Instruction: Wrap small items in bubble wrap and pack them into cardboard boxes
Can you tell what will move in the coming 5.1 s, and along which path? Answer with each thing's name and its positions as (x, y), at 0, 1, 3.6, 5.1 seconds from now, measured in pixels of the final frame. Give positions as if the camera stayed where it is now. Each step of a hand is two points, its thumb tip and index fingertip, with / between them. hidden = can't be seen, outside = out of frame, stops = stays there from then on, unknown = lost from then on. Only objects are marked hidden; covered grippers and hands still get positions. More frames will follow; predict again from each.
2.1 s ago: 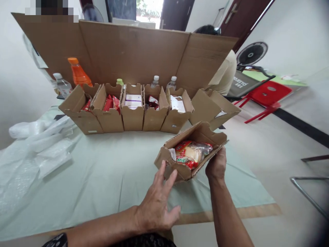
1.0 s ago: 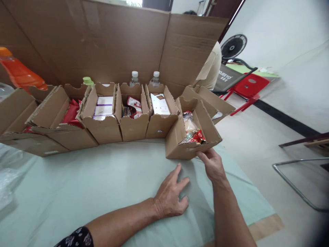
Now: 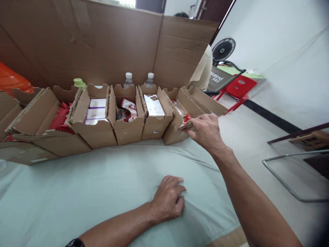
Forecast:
cardboard box with red and clear snack packet: (180, 117) (172, 117) stops
right hand: (184, 128)/(185, 125) (210, 122)/(209, 118) unknown

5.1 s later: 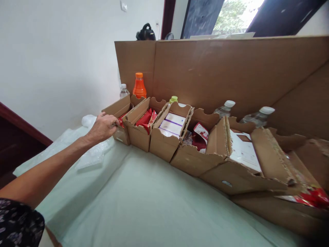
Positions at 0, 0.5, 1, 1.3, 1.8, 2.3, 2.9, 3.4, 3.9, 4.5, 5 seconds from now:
cardboard box with white and brown carton: (244, 158) (244, 158) (244, 158) (244, 158) (247, 164) outside outside (194, 187) (203, 191) (197, 190) (197, 190)
bubble wrap sheet: (91, 158) (91, 158) (91, 158) (91, 158) (91, 158) (91, 158) (91, 158) (91, 158) (91, 158) (91, 158) (98, 161)

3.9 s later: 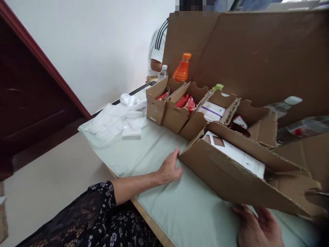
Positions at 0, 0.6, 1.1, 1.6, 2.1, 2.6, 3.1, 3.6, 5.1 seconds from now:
bubble wrap sheet: (133, 128) (133, 128) (138, 133) (137, 134) (167, 161) (185, 182) (169, 187) (198, 207) (185, 210)
left hand: (180, 170)/(180, 149) (129, 141)/(130, 132) (140, 154)/(144, 148) (129, 123)/(130, 125) (154, 146)/(159, 147) (164, 161)/(167, 159) (165, 190)/(161, 183) (151, 187)/(148, 168) (154, 161)/(157, 152)
right hand: (241, 205)/(252, 201) (240, 204)/(251, 202) (240, 203)/(246, 201) (241, 203)/(243, 200) (245, 227)/(242, 220) (212, 233)/(198, 229) (177, 205)/(182, 214) (217, 204)/(219, 213) (245, 241)/(263, 234)

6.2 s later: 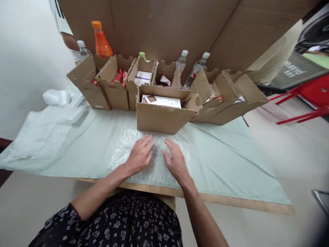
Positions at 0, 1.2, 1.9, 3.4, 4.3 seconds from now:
bubble wrap sheet: (152, 156) (155, 159) (150, 157) (153, 157) (159, 155)
left hand: (148, 150)/(154, 141) (134, 158)/(135, 147) (141, 173)/(143, 157) (138, 160)/(143, 157) (123, 150)/(123, 151)
right hand: (166, 149)/(164, 140) (183, 173)/(185, 164) (174, 186)/(176, 174) (189, 186)/(188, 171) (192, 174)/(193, 170)

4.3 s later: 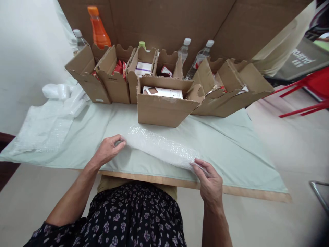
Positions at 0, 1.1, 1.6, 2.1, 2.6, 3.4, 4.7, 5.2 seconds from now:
bubble wrap sheet: (160, 147) (160, 152) (140, 149) (127, 141) (127, 138) (126, 126) stops
left hand: (125, 142)/(125, 143) (126, 137)/(126, 139) (111, 123)/(113, 121) (127, 106)/(130, 107) (128, 135)/(133, 133) (123, 142)/(123, 134) (118, 149)/(123, 141) (119, 150)/(125, 143)
right hand: (193, 164)/(194, 161) (190, 157)/(192, 159) (164, 160)/(165, 161) (130, 168)/(123, 163) (131, 167)/(124, 164) (133, 148)/(136, 136) (130, 152)/(125, 147) (131, 149)/(126, 144)

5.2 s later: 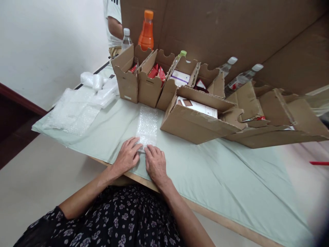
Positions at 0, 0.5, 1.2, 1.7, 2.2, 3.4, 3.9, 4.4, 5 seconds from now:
bubble wrap sheet: (147, 130) (147, 132) (149, 132) (148, 140) (144, 141) (145, 144) (145, 146) (160, 157) (273, 115)
left hand: (136, 152)/(143, 146) (137, 150)/(143, 148) (139, 146)/(142, 141) (140, 152)/(142, 151) (134, 151)/(136, 149) (136, 145)/(138, 141) (138, 147)/(135, 137) (161, 163)/(162, 156) (188, 124)/(202, 111)
right hand: (147, 155)/(143, 148) (148, 155)/(146, 151) (148, 152)/(144, 147) (150, 157)/(146, 154) (146, 157)/(144, 152) (146, 158)/(144, 149) (149, 150)/(147, 147) (162, 161)/(161, 149) (272, 119)/(293, 115)

